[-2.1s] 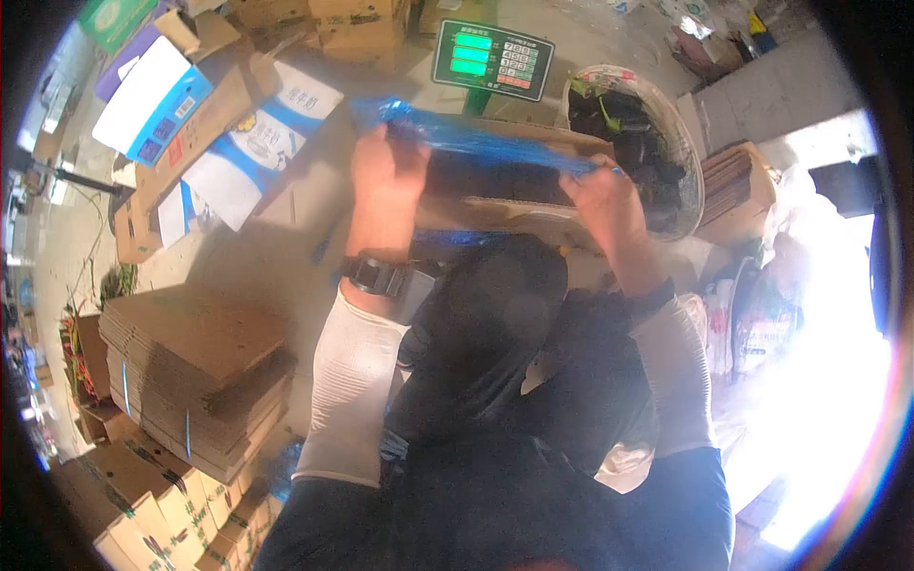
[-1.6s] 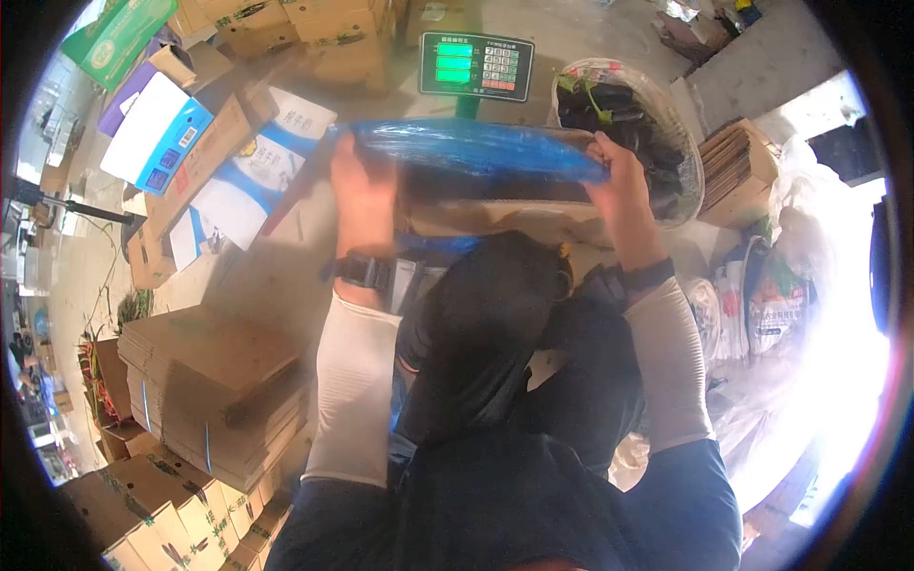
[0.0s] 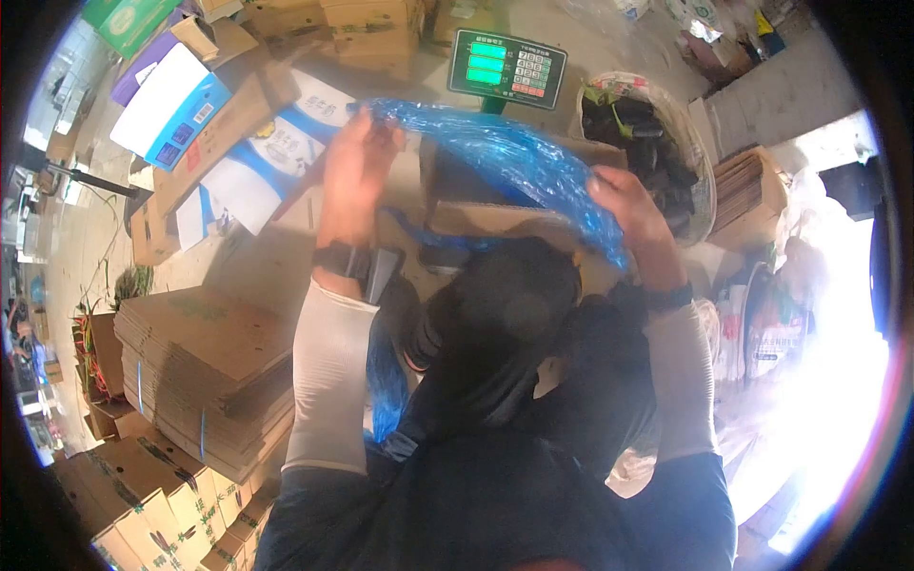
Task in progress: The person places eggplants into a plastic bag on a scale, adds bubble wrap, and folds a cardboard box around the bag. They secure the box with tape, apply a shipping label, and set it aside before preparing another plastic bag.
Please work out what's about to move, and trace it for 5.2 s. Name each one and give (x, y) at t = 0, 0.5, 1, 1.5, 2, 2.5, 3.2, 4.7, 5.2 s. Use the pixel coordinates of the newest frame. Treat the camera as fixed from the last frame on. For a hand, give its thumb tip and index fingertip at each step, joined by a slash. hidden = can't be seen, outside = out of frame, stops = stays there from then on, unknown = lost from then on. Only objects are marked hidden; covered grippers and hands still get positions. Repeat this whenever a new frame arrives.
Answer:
blue plastic bag: (500, 160) (497, 165) (510, 156) (510, 158) (505, 178) (511, 164) (507, 180) (506, 214) (503, 222)
open cardboard box: (511, 197) (511, 197) (511, 197) (511, 197) (511, 197) (511, 197) (511, 197) (522, 180) (513, 201)
left hand: (363, 109)/(371, 111) (351, 103)/(356, 104) (342, 109)/(346, 117) (363, 121)/(367, 99) (374, 173)/(380, 168) (375, 159)/(399, 172) (337, 188)/(351, 175) (432, 131)/(434, 122) (421, 119)/(423, 126)
right hand: (590, 180)/(575, 183) (601, 172)/(588, 180) (655, 176)/(648, 162) (666, 153)/(656, 136) (625, 177)/(613, 172) (632, 198)/(635, 187) (665, 196)/(660, 186) (624, 153)/(613, 149) (594, 141)/(588, 146)

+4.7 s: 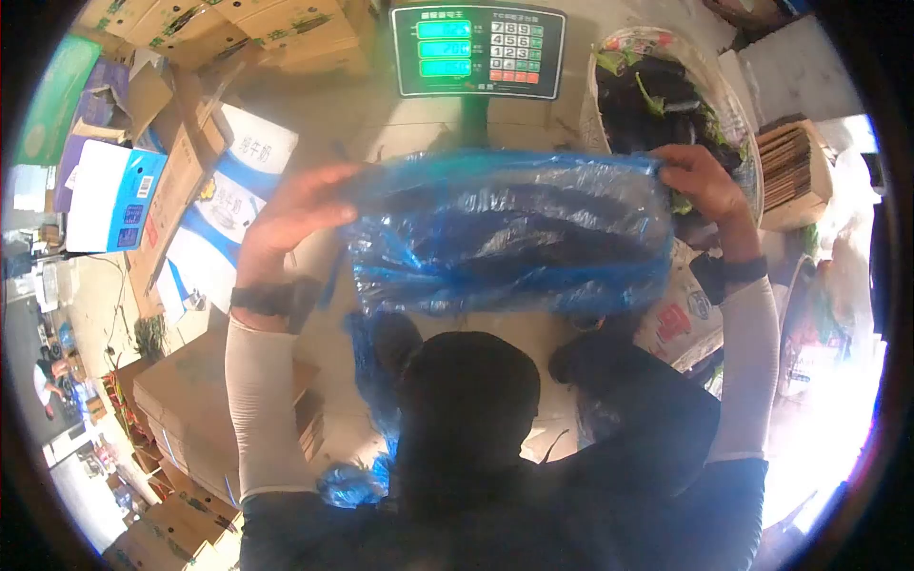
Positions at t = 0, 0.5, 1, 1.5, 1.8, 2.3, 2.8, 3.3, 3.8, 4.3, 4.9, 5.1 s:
blue plastic bag: (507, 233) (508, 230) (513, 230) (498, 208) (494, 188) (490, 190) (499, 220) (483, 218) (511, 225) (496, 225) stops
open cardboard box: (507, 243) (507, 241) (512, 245) (515, 250) (533, 243) (513, 225) (501, 236) stops
thin blue plastic strip: (436, 273) (436, 273) (436, 273) (436, 273) (436, 273) (436, 273) (436, 273) (436, 273) (436, 273) (436, 273) (436, 273) (340, 268)
bundle of folded blue plastic bags: (371, 378) (371, 378) (371, 378) (371, 378) (371, 378) (371, 378) (371, 378) (371, 378) (371, 378) (390, 397) (347, 370) (347, 370)
left hand: (355, 206)/(368, 174) (370, 147)/(375, 154) (368, 196)/(377, 203) (333, 272)/(312, 226) (387, 306)/(341, 265) (366, 275)/(355, 258) (446, 277)/(463, 265) (401, 240)/(402, 236) (310, 332)/(317, 325) (380, 381)/(353, 353) (399, 277)/(395, 252) (387, 292)/(384, 280)
right hand: (662, 177)/(645, 162) (617, 141)/(609, 146) (645, 192)/(644, 177) (637, 307)/(641, 268) (634, 277)/(640, 265) (637, 291)/(635, 283) (537, 288)/(531, 273) (583, 244)/(579, 239) (628, 289)/(617, 236) (684, 372)/(676, 361) (638, 354)/(638, 339) (630, 348)/(631, 329)

